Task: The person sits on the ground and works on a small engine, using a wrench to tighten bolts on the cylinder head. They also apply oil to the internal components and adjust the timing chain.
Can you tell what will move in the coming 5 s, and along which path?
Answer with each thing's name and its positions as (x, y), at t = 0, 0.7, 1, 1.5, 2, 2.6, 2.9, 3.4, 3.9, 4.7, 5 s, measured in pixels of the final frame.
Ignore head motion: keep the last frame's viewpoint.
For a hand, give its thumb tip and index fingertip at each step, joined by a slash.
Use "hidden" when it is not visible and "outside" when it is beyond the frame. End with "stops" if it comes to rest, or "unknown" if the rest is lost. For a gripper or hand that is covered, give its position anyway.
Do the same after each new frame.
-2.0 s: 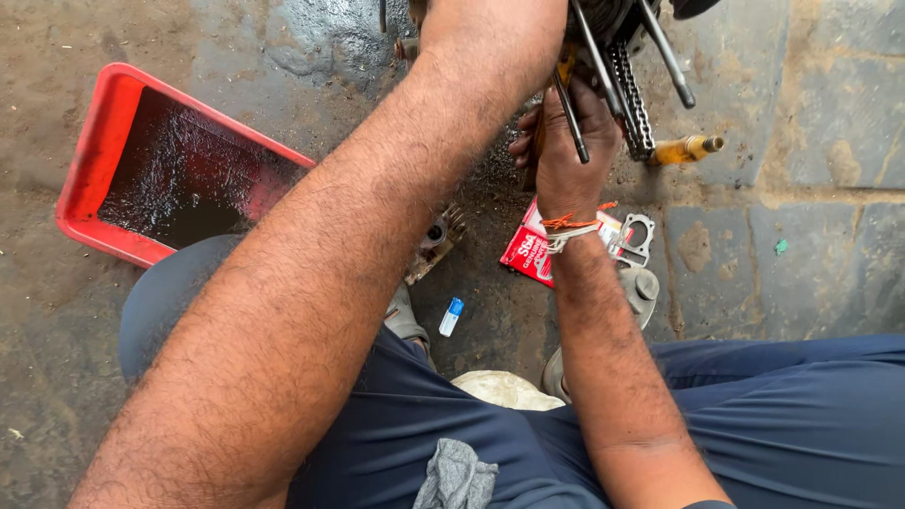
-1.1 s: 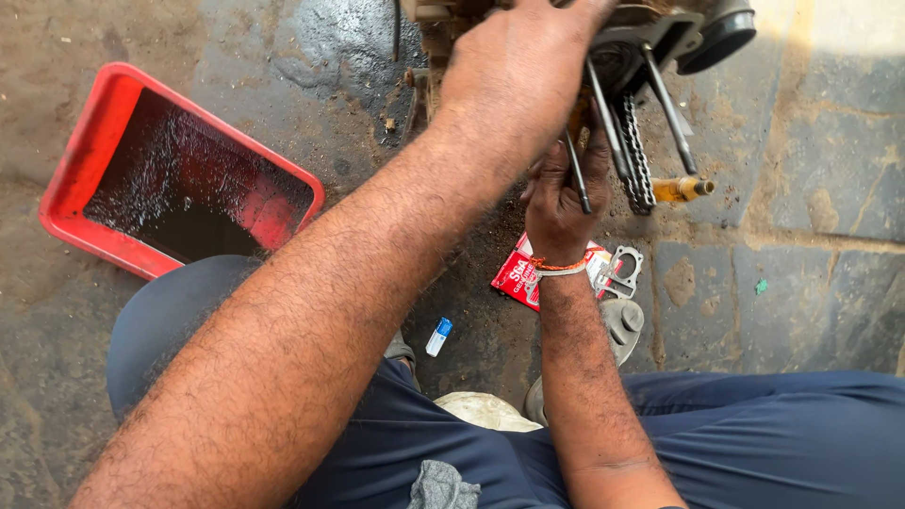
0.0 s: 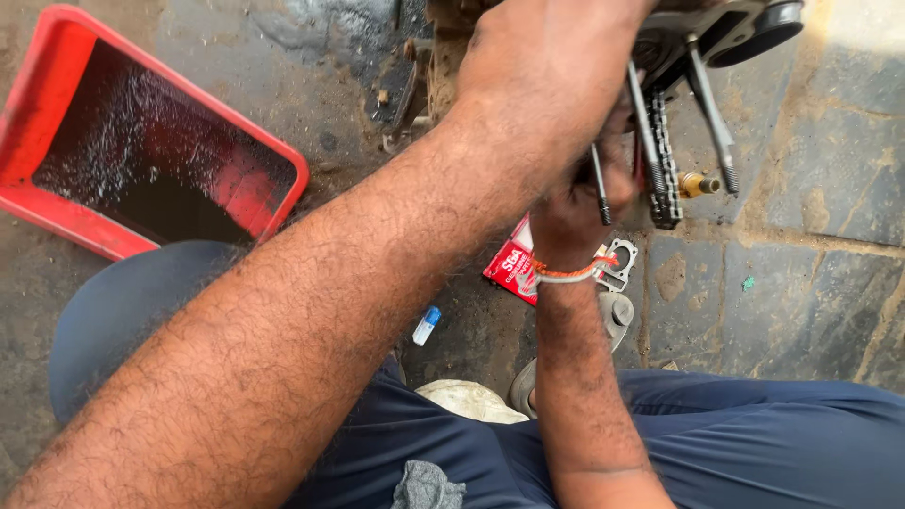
left hand: (600, 50)/outside (598, 47)/outside (595, 45)/outside (583, 49)/outside (582, 69)/outside (570, 78)/outside (578, 69)/outside (571, 86)/outside (579, 92)/outside (583, 95)/outside (591, 95)/outside
right hand: (560, 140)/(616, 100) (579, 122)/(626, 77) (576, 128)/(620, 82) (580, 123)/(637, 80) (583, 119)/(618, 67) (565, 132)/(589, 87) (559, 139)/(577, 98) (575, 135)/(616, 88) (588, 131)/(633, 78) (572, 138)/(628, 76) (581, 125)/(638, 66)

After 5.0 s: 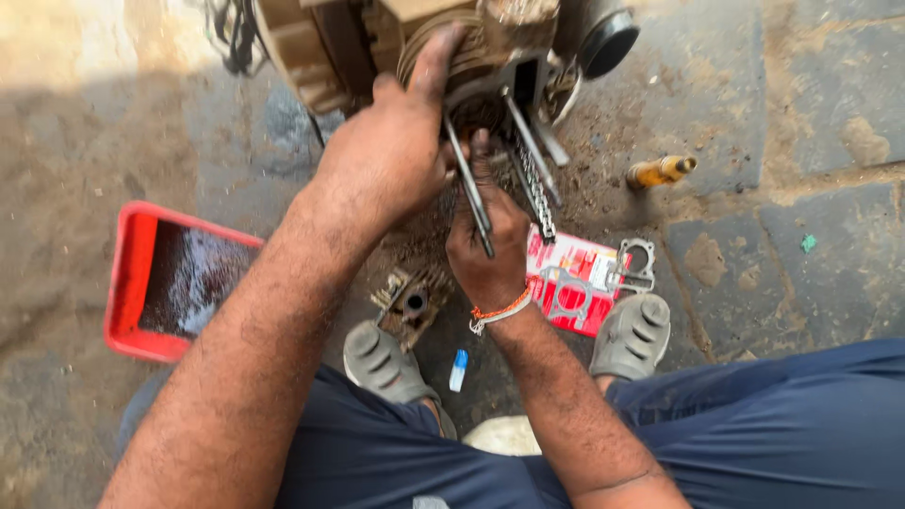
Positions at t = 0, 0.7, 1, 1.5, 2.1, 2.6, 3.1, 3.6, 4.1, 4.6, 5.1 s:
yellow utility knife: hidden (472, 123) (475, 116) (477, 112) (495, 112) (484, 110) (485, 115) (482, 141) (479, 165) (483, 239) (517, 240)
left hand: (471, 142)/(452, 10) (468, 135)/(451, 11) (467, 141)/(448, 9) (463, 130)/(448, 20) (468, 128)/(449, 13) (466, 137)/(455, 16) (465, 130)/(457, 9) (457, 144)/(449, 12) (449, 134)/outside (487, 122)/outside (473, 101)/outside
right hand: (466, 173)/(474, 118) (477, 173)/(488, 114) (476, 177)/(493, 113) (468, 166)/(476, 109) (473, 162)/(502, 106) (469, 168)/(485, 111) (471, 166)/(498, 113) (464, 181)/(472, 142) (471, 190)/(502, 135) (485, 248)/(492, 228) (689, 158)/(754, 132)

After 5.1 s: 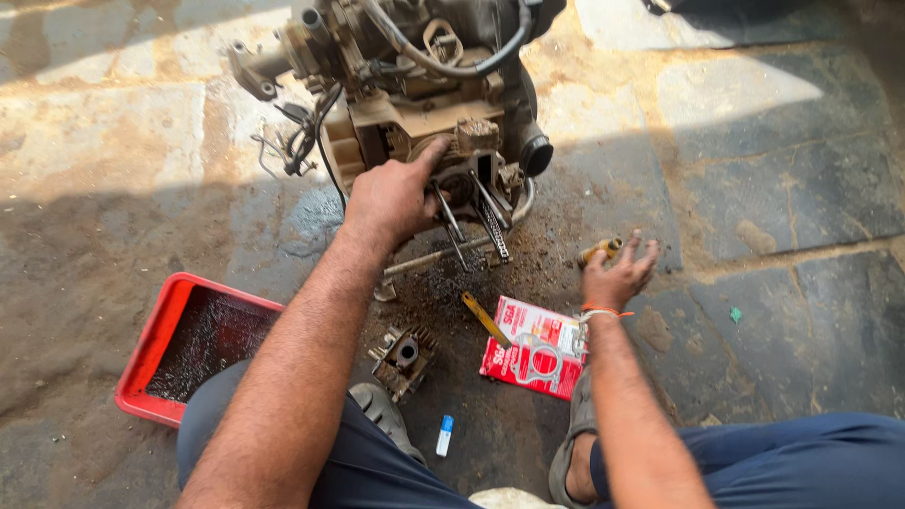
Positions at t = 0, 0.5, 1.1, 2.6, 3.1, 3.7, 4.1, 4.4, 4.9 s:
small bottle of amber liquid: (598, 254) (604, 255) (646, 195) (494, 213) (477, 216) (477, 217) (492, 211) (492, 214) (509, 207)
left hand: (443, 202)/(443, 142) (464, 185)/(447, 136) (481, 201)/(459, 138) (412, 216)/(419, 136) (408, 223)/(423, 165) (424, 216)/(424, 178) (452, 199)/(419, 142) (423, 212)/(421, 151) (430, 214)/(423, 147)
right hand: (601, 257)/(637, 237) (613, 246)/(626, 232) (676, 102)/(668, 105) (435, 149)/(427, 158) (417, 154)/(412, 162) (415, 159)/(409, 167) (431, 151)/(424, 157) (427, 158)/(420, 161) (445, 150)/(441, 153)

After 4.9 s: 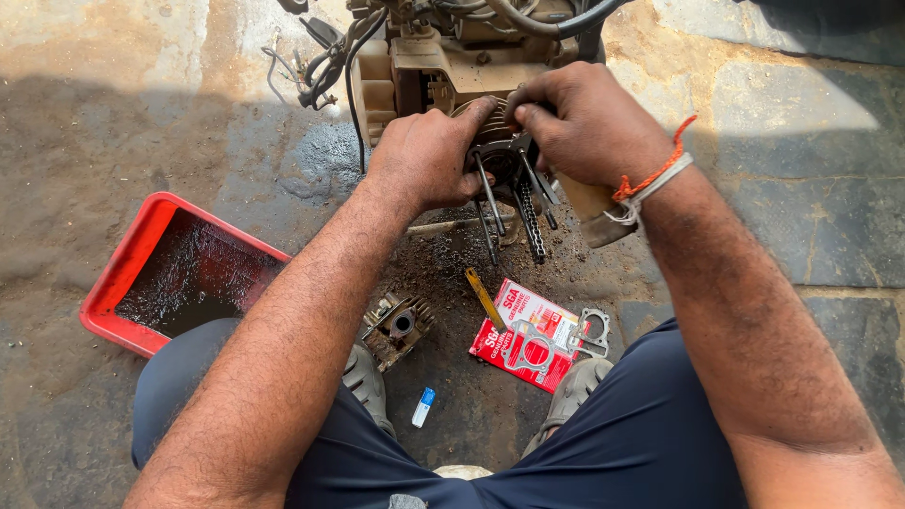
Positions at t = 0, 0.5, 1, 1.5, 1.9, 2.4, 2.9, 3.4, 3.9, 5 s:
small bottle of amber liquid: (594, 202) (598, 203) (608, 205) (599, 208) (589, 213) (589, 212) (586, 214) (565, 216) (559, 214) (621, 201)
left hand: (473, 183)/(487, 104) (516, 167)/(476, 91) (488, 188)/(463, 86) (459, 161)/(466, 89) (495, 184)/(480, 92) (477, 159)/(469, 91) (486, 189)/(478, 90) (460, 172)/(467, 141) (454, 197)/(459, 152) (507, 181)/(462, 95)
right hand: (522, 115)/(512, 117) (527, 116)/(515, 117) (534, 121)/(523, 124) (520, 126)/(508, 131) (509, 129)/(499, 130) (514, 130)/(500, 133) (502, 138)/(490, 136) (476, 145)/(464, 148) (478, 137)/(465, 133) (553, 117)/(540, 117)

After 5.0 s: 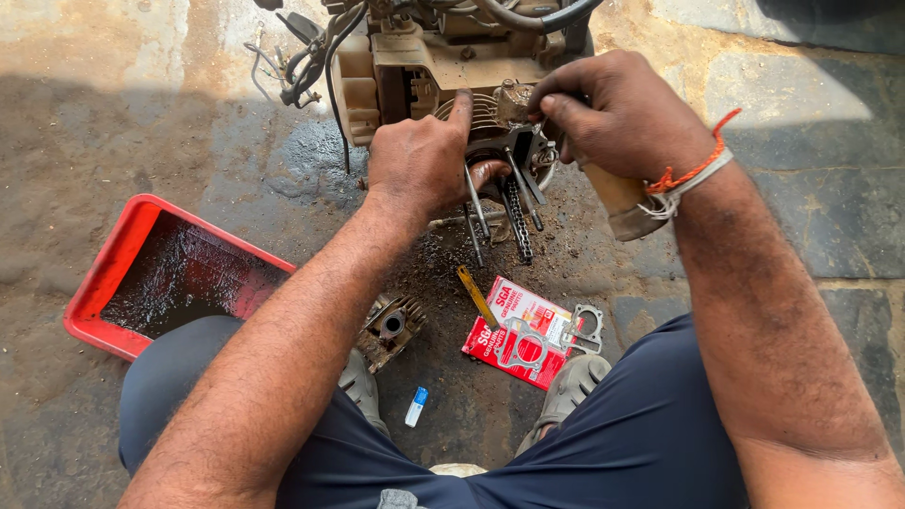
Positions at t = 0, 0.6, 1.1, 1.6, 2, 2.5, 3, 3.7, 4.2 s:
small bottle of amber liquid: (618, 194) (639, 205) (616, 209) (581, 212) (574, 213) (582, 209) (586, 212) (613, 224) (777, 241)
left hand: (503, 174)/(456, 87) (495, 173)/(462, 84) (499, 172)/(455, 85) (471, 186)/(463, 88) (514, 188)/(465, 89) (465, 174)/(460, 90) (487, 190)/(461, 85) (479, 177)/(471, 82) (490, 155)/(471, 79)
right hand: (548, 108)/(535, 109) (560, 125)/(548, 131) (542, 130)/(527, 133) (496, 137)/(482, 134) (493, 132)/(478, 125) (512, 127)/(499, 126) (513, 131)/(499, 130) (544, 132)/(524, 129) (840, 148)/(805, 143)

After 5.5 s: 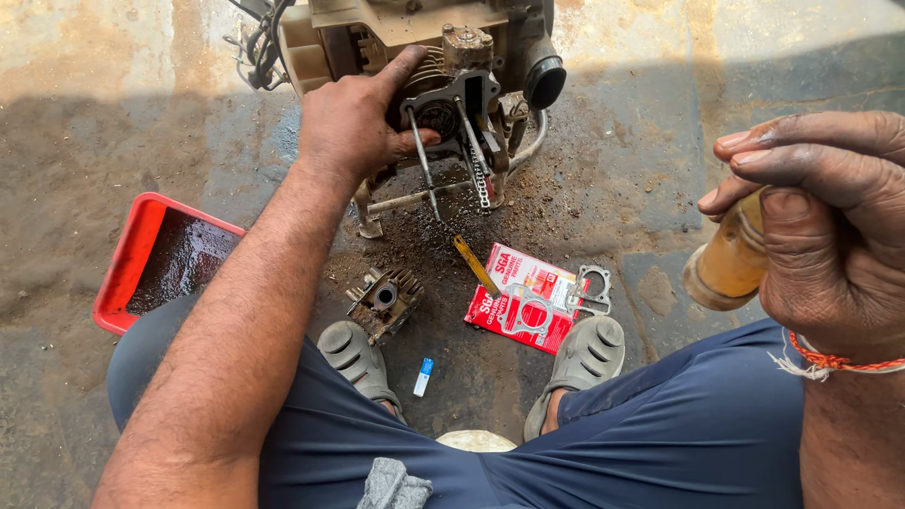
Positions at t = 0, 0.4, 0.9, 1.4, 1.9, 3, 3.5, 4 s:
small bottle of amber liquid: (738, 252) (728, 252) (728, 254) (716, 256) (720, 259) (706, 263) (708, 267) (605, 217)
left hand: (436, 148)/(415, 44) (454, 143)/(409, 48) (435, 148)/(400, 57) (437, 143)/(401, 67) (450, 144)/(399, 65) (451, 132)/(397, 58) (453, 110)/(397, 69) (421, 143)/(384, 53)
right hand: (765, 182)/(749, 163) (747, 180)/(733, 168) (743, 187)/(729, 171) (729, 191)/(713, 176) (728, 190)/(713, 180) (707, 194)/(695, 184) (711, 196)/(696, 187) (546, 117)/(528, 116)

